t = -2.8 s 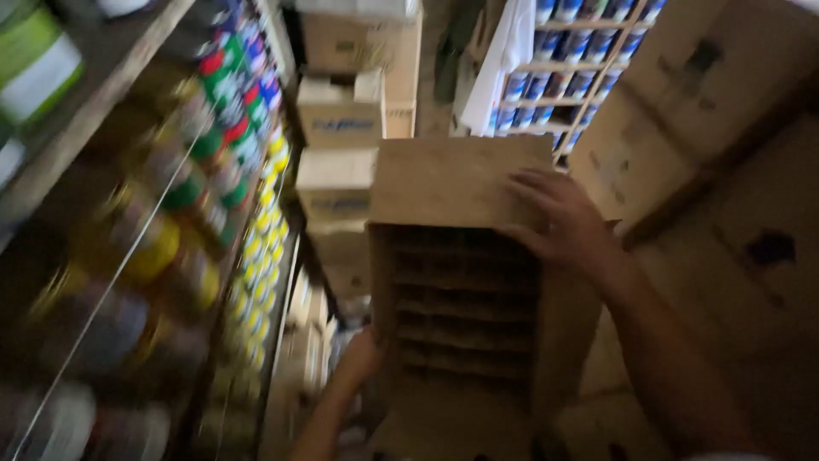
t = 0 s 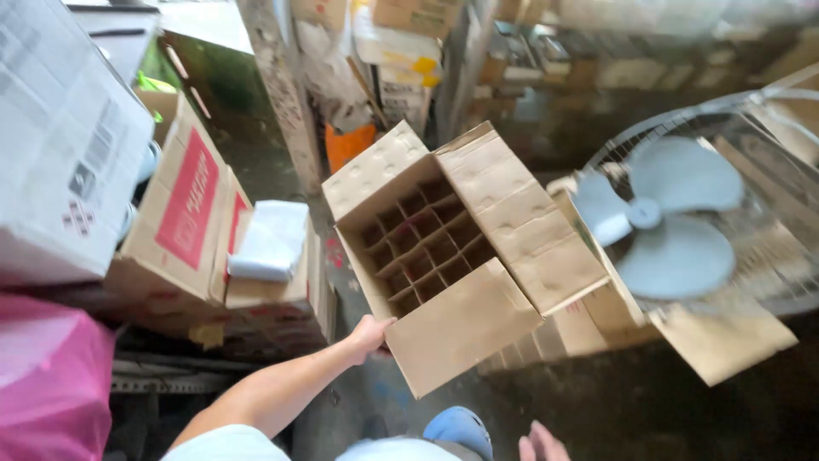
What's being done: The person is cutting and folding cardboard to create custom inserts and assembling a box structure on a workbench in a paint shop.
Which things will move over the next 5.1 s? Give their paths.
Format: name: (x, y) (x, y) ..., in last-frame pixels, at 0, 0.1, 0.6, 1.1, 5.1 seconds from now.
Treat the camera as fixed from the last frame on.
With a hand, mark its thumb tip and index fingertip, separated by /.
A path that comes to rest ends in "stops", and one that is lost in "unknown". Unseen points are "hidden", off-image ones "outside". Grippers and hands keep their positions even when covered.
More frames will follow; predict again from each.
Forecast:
cardboard box with dividers: (433, 250) (423, 211) (331, 93) (242, 84) hidden
left hand: (398, 319)/(402, 330) (392, 276)/(396, 287) (333, 150)/(329, 152) (244, 106)/(246, 135) unknown
right hand: (524, 440)/(534, 422) (522, 341)/(543, 326) (400, 70)/(402, 85) (295, 54)/(306, 70) outside

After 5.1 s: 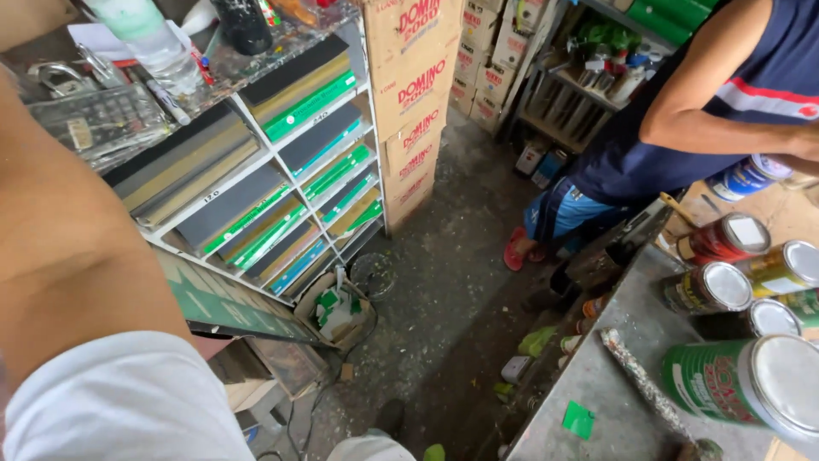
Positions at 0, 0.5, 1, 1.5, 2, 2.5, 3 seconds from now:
small knife: hidden hidden (204, 60) (464, 403) outside outside (483, 383)
dark gray sandpaper sheet: hidden hidden hidden hidden hidden (250, 235) (454, 375)

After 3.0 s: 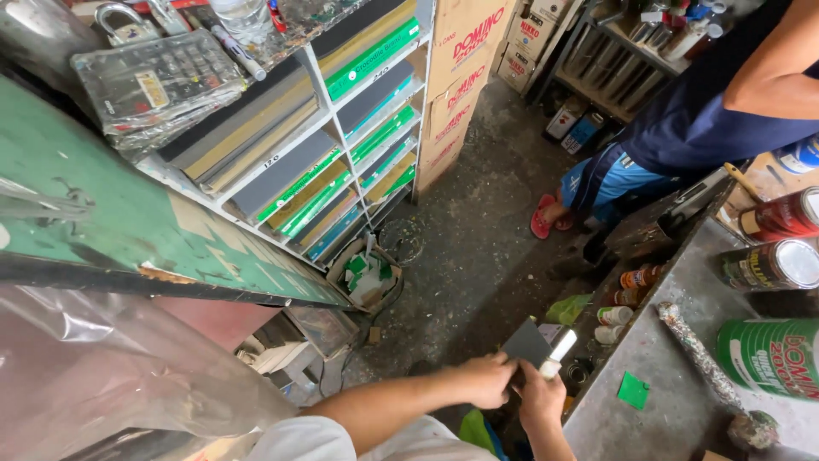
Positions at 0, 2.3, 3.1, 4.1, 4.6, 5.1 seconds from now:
small knife: (555, 356) outside outside outside outside outside
dark gray sandpaper sheet: (525, 348) outside outside outside outside outside
gray sandpaper sheet: hidden (297, 210) (574, 452) outside outside outside
left hand: (508, 394)/(519, 361) (313, 191)/(311, 198) (524, 381)/(517, 386) (599, 440)/(613, 420) (608, 460)/(623, 441) (630, 458)/(622, 437)
right hand: (521, 363)/(527, 358) outside outside outside outside outside

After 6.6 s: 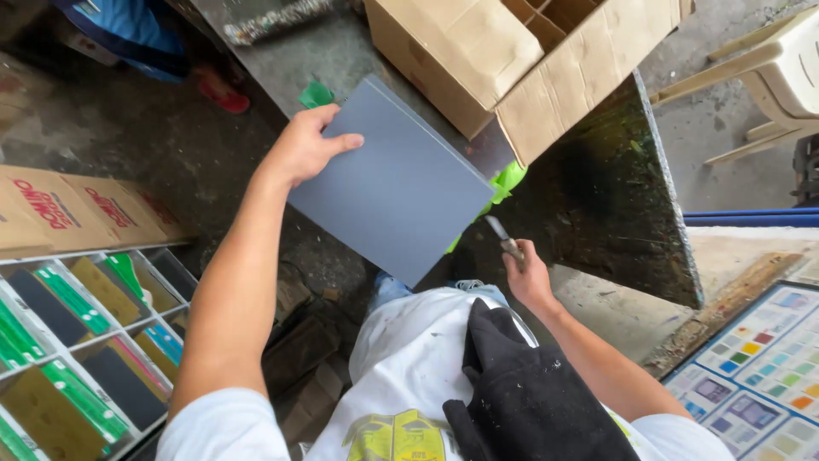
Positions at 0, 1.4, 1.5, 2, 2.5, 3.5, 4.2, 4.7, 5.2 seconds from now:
small knife: (505, 239) (480, 207) (479, 202) (464, 203) (455, 215) (451, 200) stops
left hand: (372, 138)/(353, 136) (399, 229)/(342, 215) (426, 229)/(396, 200) (453, 221)/(439, 212) (450, 222)/(437, 214) (447, 232)/(442, 221) (447, 223)/(438, 214) stops
right hand: (501, 257)/(509, 247) (473, 215)/(475, 210) (478, 209)/(473, 210) (468, 204)/(470, 188) (458, 211)/(450, 200) (461, 211)/(461, 208) (458, 207)/(460, 206) stops

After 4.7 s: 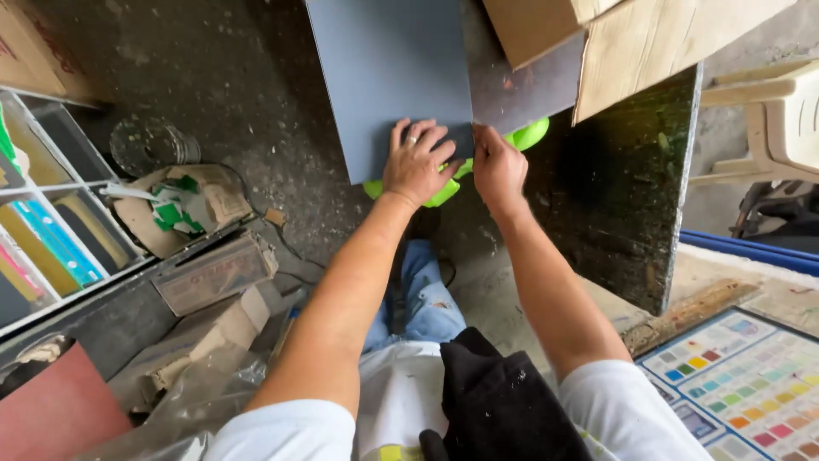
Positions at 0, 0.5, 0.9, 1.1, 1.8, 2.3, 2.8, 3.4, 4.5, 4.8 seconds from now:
small knife: (477, 133) (478, 139) (477, 137) (475, 132) (496, 188) (494, 257) (515, 220) (528, 186) (522, 174) (492, 135)
gray sandpaper sheet: (394, 83) (394, 83) (394, 83) (394, 83) (394, 83) (394, 87) (407, 104) (414, 100) (389, 90) (389, 90)
left hand: (462, 162)/(451, 150) (463, 163)/(450, 150) (462, 164)/(449, 152) (460, 165)/(448, 152) (461, 165)/(448, 147) (452, 152)/(454, 146) (341, 172)/(362, 169) (491, 163)/(515, 128) (488, 140)/(495, 106) (487, 118)/(485, 101)
right hand: (475, 138)/(474, 137) (475, 143)/(477, 144) (475, 149)/(475, 147) (476, 141)/(475, 137) (507, 153)/(504, 143) (497, 241)/(493, 241) (525, 218)/(516, 204) (526, 179)/(528, 161) (513, 186)/(522, 168) (487, 162)/(500, 139)

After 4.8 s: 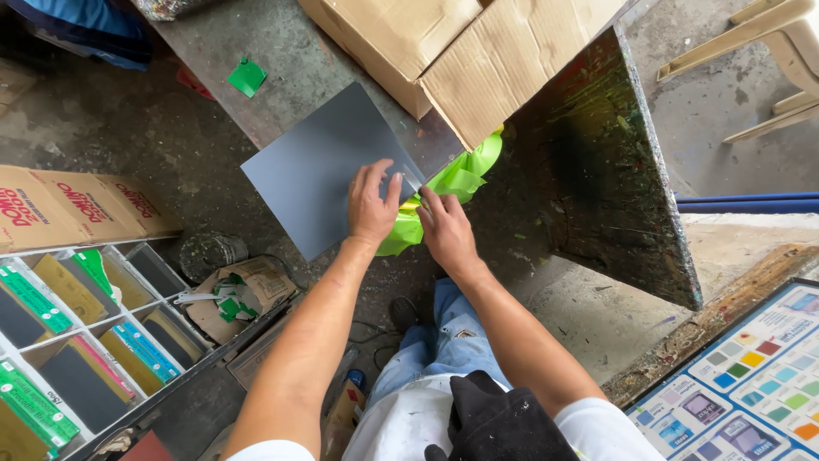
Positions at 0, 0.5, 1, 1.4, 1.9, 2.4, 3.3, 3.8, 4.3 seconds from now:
small knife: (415, 186) (410, 176) (406, 173) (407, 176) (409, 173) (408, 174) (411, 168) stops
left hand: (397, 175)/(393, 162) (404, 190)/(409, 178) (398, 195)/(408, 173) (400, 200)/(405, 171) (398, 204)/(407, 170) (402, 209)/(406, 170) (402, 202)/(407, 165) stops
right hand: (419, 209)/(422, 187) (418, 206)/(414, 182) (422, 205)/(411, 180) (423, 208)/(412, 180) (418, 203)/(411, 176) (420, 203)/(409, 178) (420, 196)/(412, 171) stops

